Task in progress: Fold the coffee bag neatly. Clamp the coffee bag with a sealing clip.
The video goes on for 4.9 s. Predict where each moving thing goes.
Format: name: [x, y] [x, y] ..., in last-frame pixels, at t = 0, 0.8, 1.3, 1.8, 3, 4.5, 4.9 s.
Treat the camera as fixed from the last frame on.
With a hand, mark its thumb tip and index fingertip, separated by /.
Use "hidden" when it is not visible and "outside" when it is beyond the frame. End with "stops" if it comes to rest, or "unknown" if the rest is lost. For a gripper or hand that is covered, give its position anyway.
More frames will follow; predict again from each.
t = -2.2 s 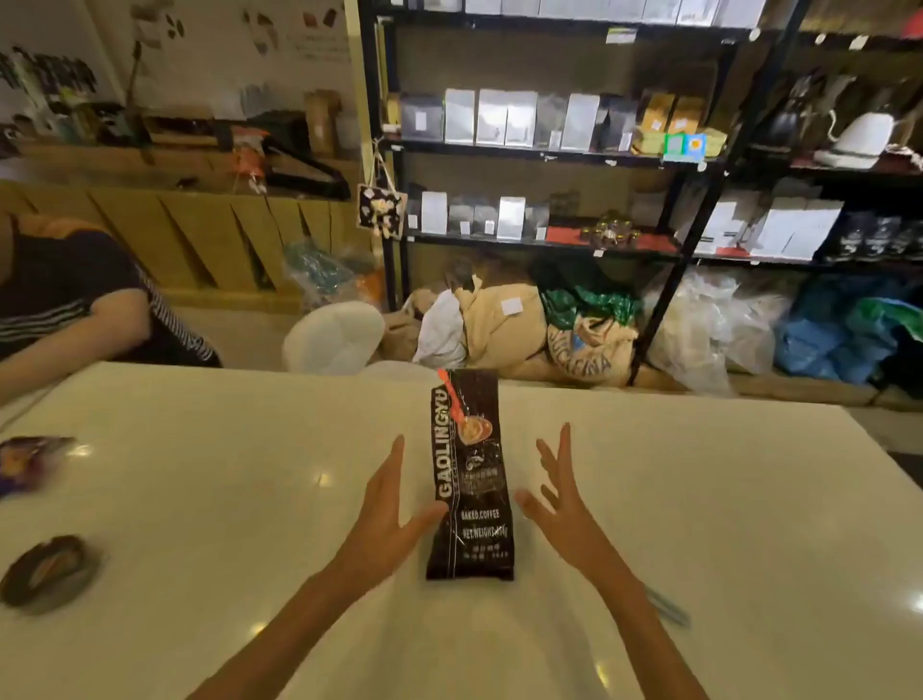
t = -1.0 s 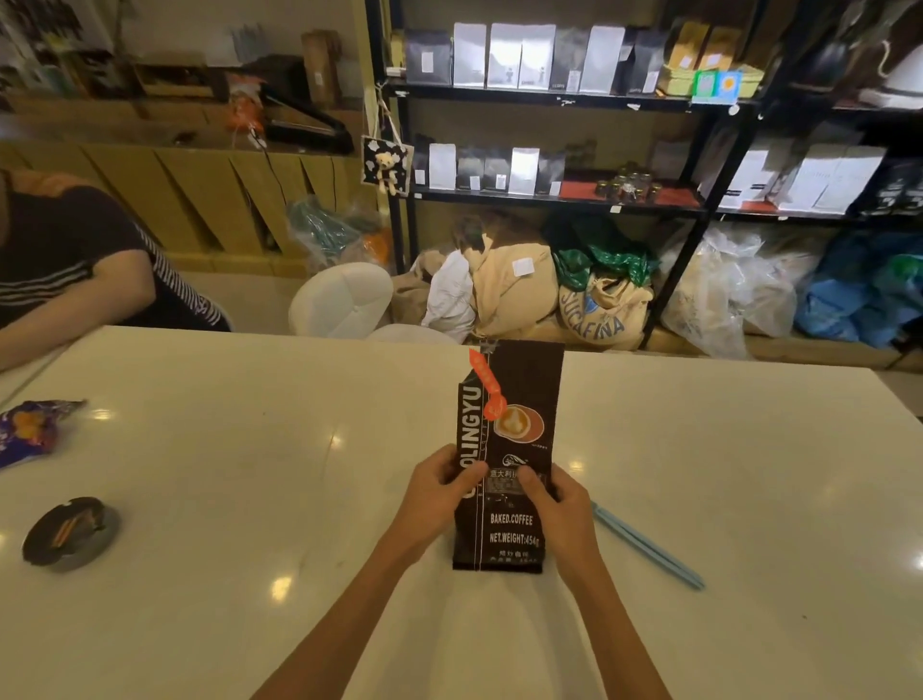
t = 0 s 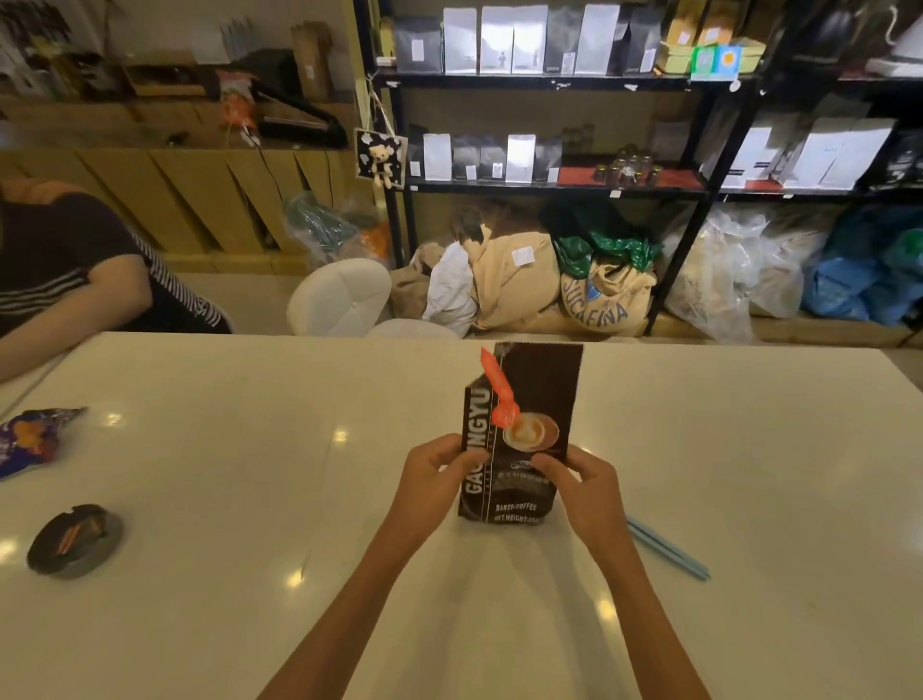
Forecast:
dark brown coffee bag: [515, 455] [504, 477] [502, 521] [499, 533] [509, 547] [513, 531] [511, 521]
light blue sealing clip: [659, 543] [659, 543] [659, 543] [624, 521] [535, 531] [509, 473] [511, 460]
left hand: [479, 449]/[491, 440] [478, 446]/[476, 438] [463, 474]/[473, 468] [474, 466]/[471, 448] [495, 471]/[506, 491] [501, 482]/[474, 451] [491, 455]/[485, 449]
right hand: [537, 452]/[539, 437] [520, 454]/[530, 441] [557, 477]/[531, 484] [605, 527]/[608, 497] [546, 543]/[530, 513] [539, 470]/[540, 461] [519, 461]/[526, 461]

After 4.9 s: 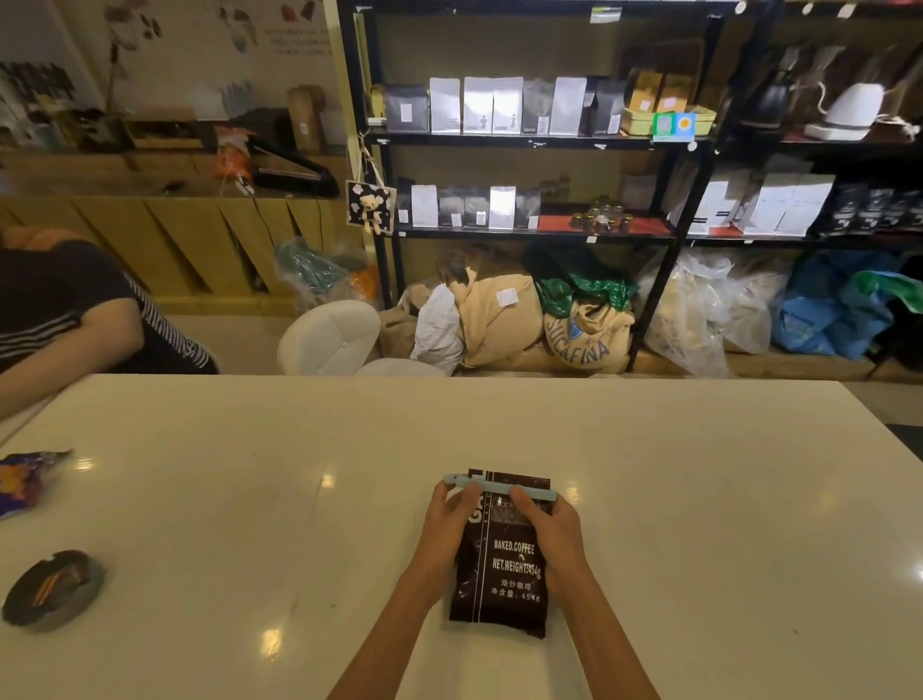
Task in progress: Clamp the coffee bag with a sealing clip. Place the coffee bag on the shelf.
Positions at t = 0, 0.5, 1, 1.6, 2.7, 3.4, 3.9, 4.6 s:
dark brown coffee bag: [502, 554] [500, 551] [499, 552] [504, 547] [480, 500] outside outside outside
light blue sealing clip: [500, 488] [493, 487] [491, 488] [501, 481] [470, 438] outside hidden outside
left hand: [481, 487]/[475, 482] [472, 485]/[470, 488] [468, 485]/[470, 483] [484, 487]/[481, 480] [433, 480]/[455, 492] outside outside outside
right hand: [509, 493]/[515, 494] [504, 489]/[511, 491] [500, 492]/[508, 491] [511, 486]/[519, 487] [523, 471]/[502, 491] outside unknown

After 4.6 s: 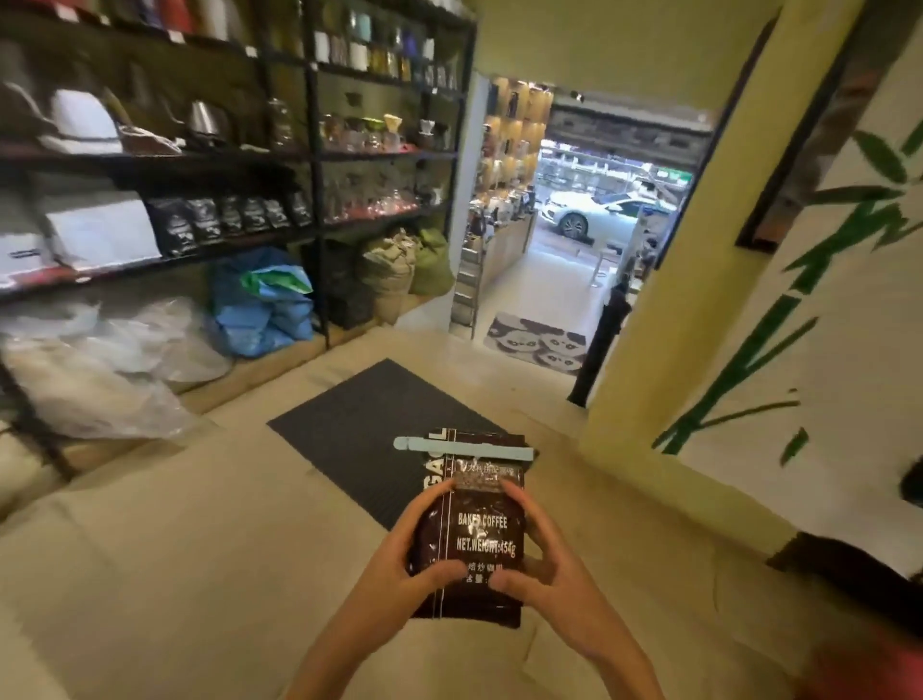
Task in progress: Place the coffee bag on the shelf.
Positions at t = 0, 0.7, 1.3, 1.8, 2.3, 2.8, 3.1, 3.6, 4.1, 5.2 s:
dark brown coffee bag: [473, 528] [211, 344] outside outside outside outside outside outside outside outside
light blue sealing clip: [464, 449] [166, 314] outside outside outside outside outside outside outside outside
left hand: [471, 564]/[452, 482] [216, 352]/[175, 336] outside outside outside outside outside outside outside outside
right hand: [484, 586]/[502, 488] [230, 351]/[207, 321] outside outside outside outside outside outside outside outside

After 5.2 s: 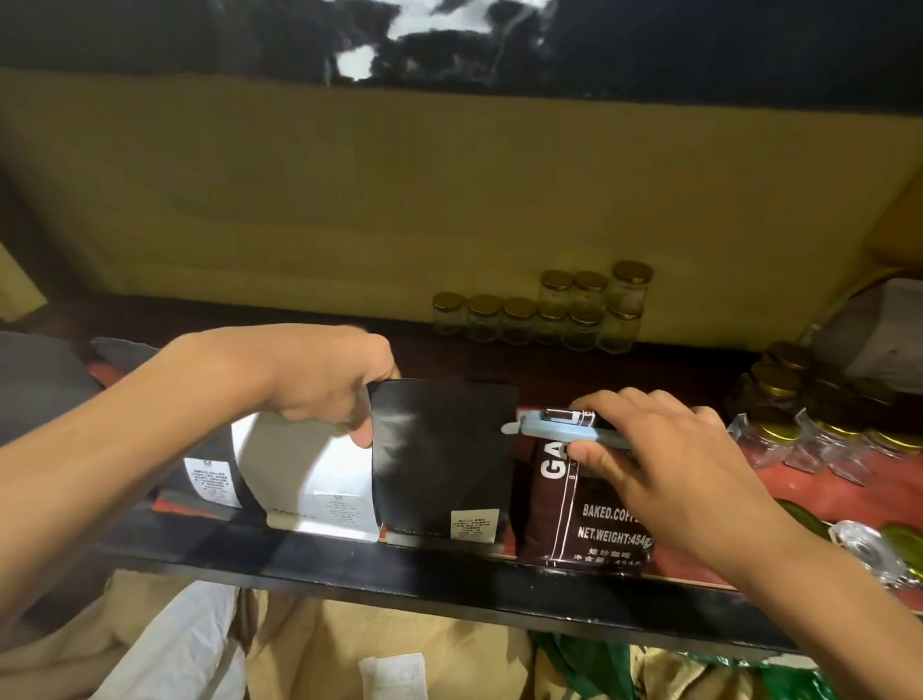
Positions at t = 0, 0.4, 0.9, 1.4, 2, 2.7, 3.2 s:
dark brown coffee bag: [584, 495] [584, 496] [601, 498] [609, 498] [611, 490] [612, 491] [564, 496]
light blue sealing clip: [577, 432] [576, 431] [604, 436] [611, 434] stops
left hand: [369, 458]/[370, 420] [455, 448]/[476, 396] [531, 413]/[527, 415] [514, 438]/[527, 414] [512, 424]/[517, 413] [500, 438]/[542, 357] [401, 514]/[445, 369]
right hand: [567, 437]/[561, 391] [565, 441]/[560, 376] [711, 438]/[765, 357] [641, 482]/[641, 466] [600, 552]/[664, 502] [617, 568]/[669, 492] [555, 508]/[590, 389]

